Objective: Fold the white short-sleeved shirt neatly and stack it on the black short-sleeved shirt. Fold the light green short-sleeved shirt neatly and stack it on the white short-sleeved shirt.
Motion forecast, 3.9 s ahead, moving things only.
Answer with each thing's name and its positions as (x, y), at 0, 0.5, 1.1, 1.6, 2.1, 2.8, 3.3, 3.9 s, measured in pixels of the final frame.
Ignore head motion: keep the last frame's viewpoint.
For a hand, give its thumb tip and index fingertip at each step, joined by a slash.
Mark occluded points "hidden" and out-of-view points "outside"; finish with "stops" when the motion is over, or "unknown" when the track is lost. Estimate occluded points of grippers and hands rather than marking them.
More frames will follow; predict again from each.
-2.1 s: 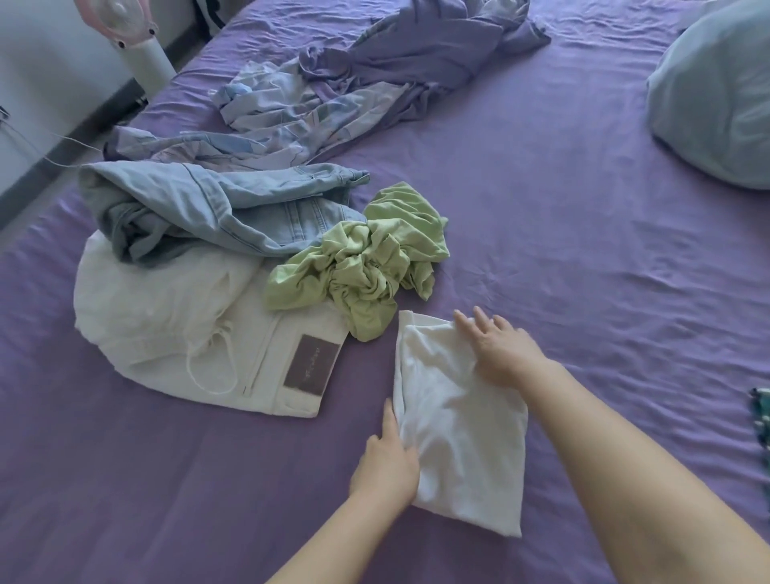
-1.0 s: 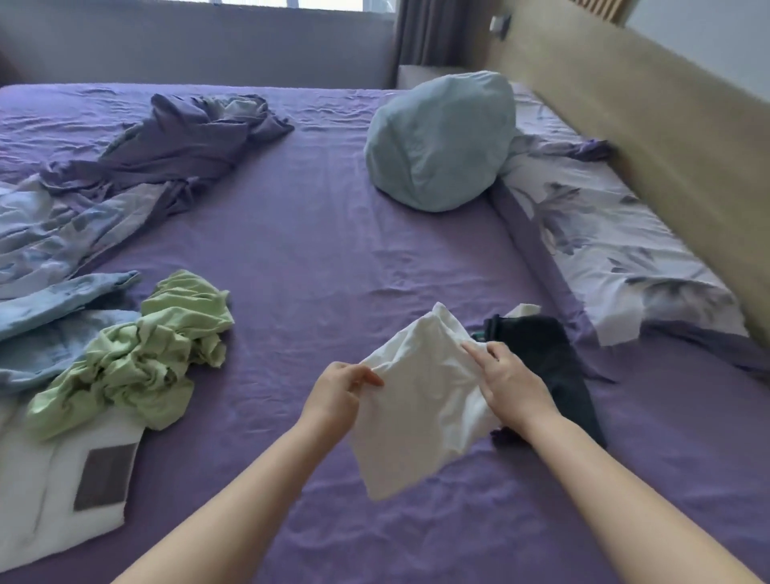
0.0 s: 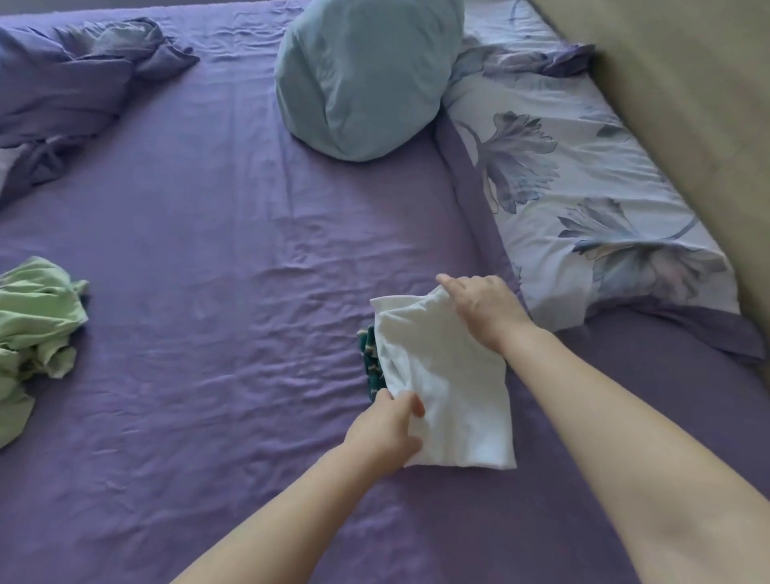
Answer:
folded white shirt: (445, 383) (441, 383) (424, 362) stops
light green T-shirt: (34, 337) (34, 337) (34, 337) (34, 337) (34, 337) (19, 344) outside outside
left hand: (420, 435)/(418, 408) (434, 428)/(423, 347) (408, 419)/(405, 365) (192, 438)/(193, 384) outside outside outside unknown
right hand: (462, 299)/(440, 267) (430, 361)/(432, 324) (417, 368)/(427, 336) (226, 412)/(244, 369) outside outside outside unknown

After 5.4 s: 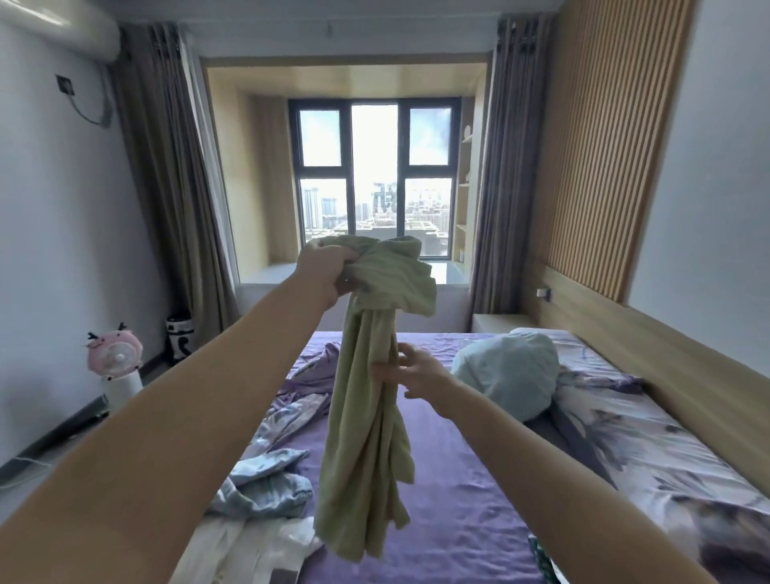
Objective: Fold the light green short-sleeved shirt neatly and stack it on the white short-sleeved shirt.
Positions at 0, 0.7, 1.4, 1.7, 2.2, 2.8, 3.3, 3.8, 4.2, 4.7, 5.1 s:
light green T-shirt: (367, 397) (363, 485) (408, 483) (431, 484) (412, 462) (445, 474) (418, 479) (414, 475) (429, 487) (444, 518) (432, 511)
left hand: (361, 258)/(345, 244) (373, 390)/(367, 354) (415, 390)/(405, 362) (393, 400)/(395, 368) (425, 357)/(428, 349) (419, 385)/(417, 370) (453, 391)/(427, 359) (369, 457)/(378, 436) (319, 434)/(311, 444) (351, 378)/(340, 380) (336, 350)/(325, 351)
right hand: (375, 369)/(376, 351) (365, 363)/(361, 364) (412, 361)/(425, 356) (417, 373)/(406, 364) (442, 371)/(434, 343) (439, 374)/(432, 353) (470, 377)/(456, 374) (474, 325)/(470, 341) (505, 352)/(494, 349) (506, 376)/(504, 384) (533, 353)/(525, 352)

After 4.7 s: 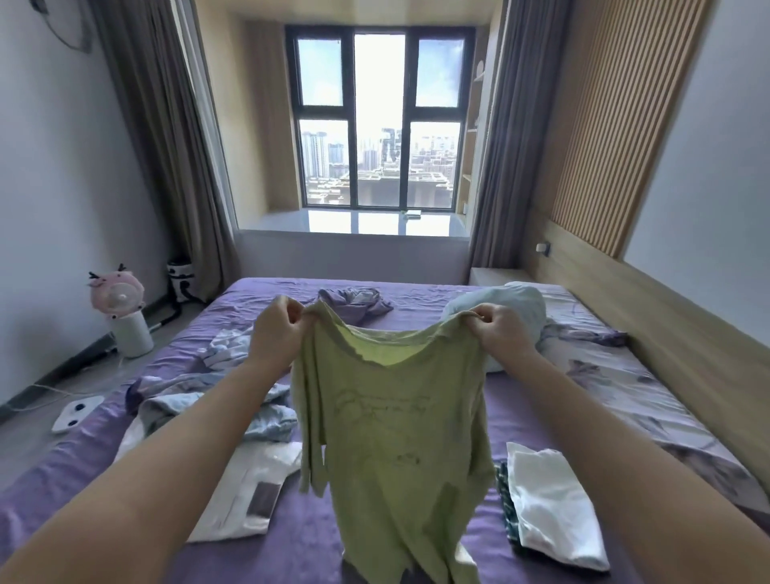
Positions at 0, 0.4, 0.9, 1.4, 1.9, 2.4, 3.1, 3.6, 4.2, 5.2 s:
light green T-shirt: (395, 440) (373, 448) outside outside outside (366, 531) (361, 500) (367, 513) (374, 533) (407, 516)
left hand: (312, 312)/(301, 313) (290, 281)/(281, 283) (151, 289)/(176, 282) (100, 337)/(123, 332) (291, 439)/(293, 442) (320, 444)/(321, 445) (334, 443)/(334, 448) (385, 492)/(390, 469) (418, 485)/(415, 467) (458, 475)/(458, 476)
right hand: (465, 316)/(463, 324) (484, 290)/(479, 291) (523, 331)/(502, 324) (530, 375)/(518, 358) (446, 444)/(442, 443) (422, 438)/(417, 439) (411, 448)/(410, 453) (388, 482)/(391, 460) (421, 547)/(429, 531) (493, 501)/(497, 498)

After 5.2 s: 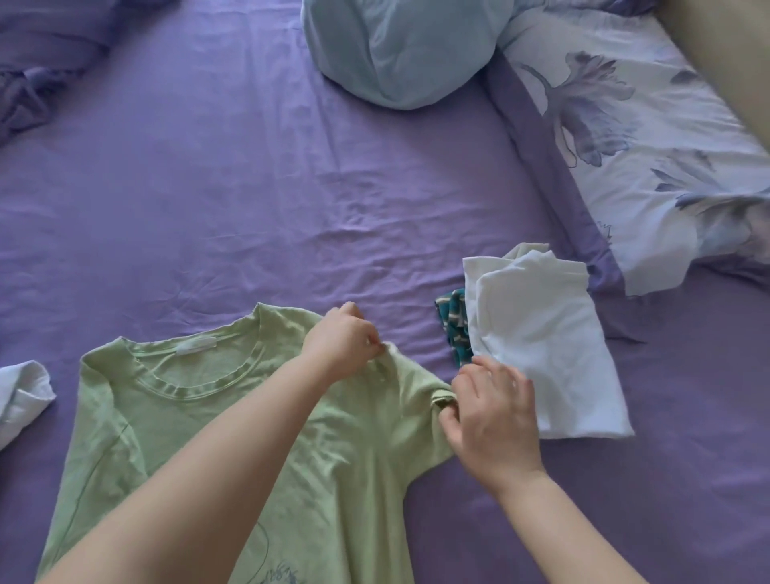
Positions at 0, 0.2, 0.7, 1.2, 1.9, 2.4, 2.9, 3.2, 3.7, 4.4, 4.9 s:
light green T-shirt: (283, 482) (300, 485) (285, 494) (278, 538) (238, 519) (131, 570) (128, 562) (117, 557) (97, 562) (230, 536) (230, 536)
left hand: (378, 341)/(378, 338) (399, 321)/(403, 318) (381, 385)/(377, 338) (291, 446)/(284, 395) outside/(102, 538) outside outside outside outside (10, 567)/(32, 506) outside
right hand: (453, 404)/(459, 393) (483, 389)/(475, 365) (426, 408)/(408, 368) (312, 452)/(294, 409) (126, 521)/(119, 481) outside (1, 438)/(9, 435) outside outside (84, 555)/(67, 498) outside/(202, 583)

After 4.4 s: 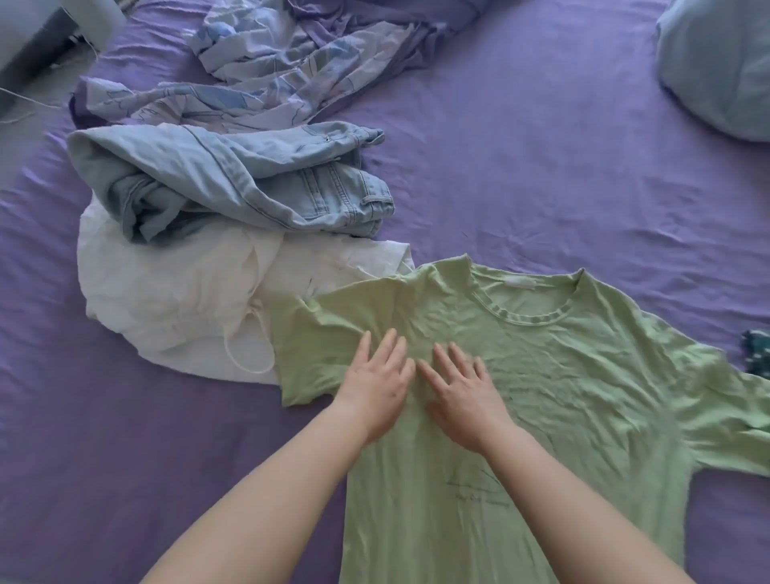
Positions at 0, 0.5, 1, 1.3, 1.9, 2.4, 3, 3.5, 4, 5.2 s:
light green T-shirt: (517, 427) (517, 427) (505, 477) (501, 480) (511, 481) (527, 477) (530, 476) (538, 485) (528, 492) (529, 477)
left hand: (404, 381)/(411, 348) (462, 530)/(471, 466) outside outside outside (726, 578)/(724, 568) (728, 572)/(744, 559) outside outside outside/(333, 568)
right hand: (426, 398)/(418, 354) (500, 517)/(501, 463) outside outside outside outside outside outside outside (389, 572)/(362, 535)

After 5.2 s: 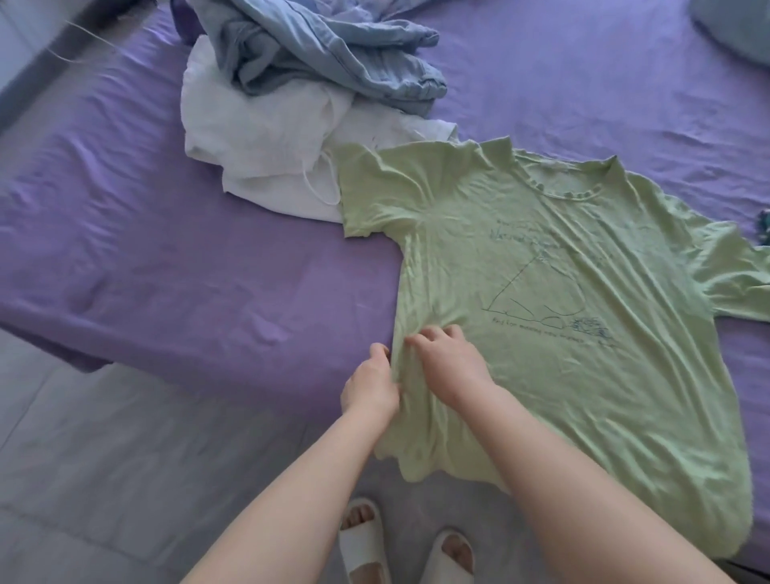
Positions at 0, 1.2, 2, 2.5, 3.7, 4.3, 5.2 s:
light green T-shirt: (553, 313) (522, 309) (518, 311) (518, 311) (518, 311) (550, 265) (531, 264)
left hand: (393, 379)/(383, 358) (336, 443)/(330, 435) (435, 420)/(460, 375) (536, 473)/(536, 404) (611, 268)/(618, 242) (744, 242)/(759, 228) (678, 250)/(675, 253)
right hand: (433, 356)/(409, 335) (397, 299)/(379, 288) (484, 425)/(491, 374) (587, 483)/(579, 418) (653, 288)/(655, 264) (694, 335)/(698, 297) (734, 282)/(709, 279)

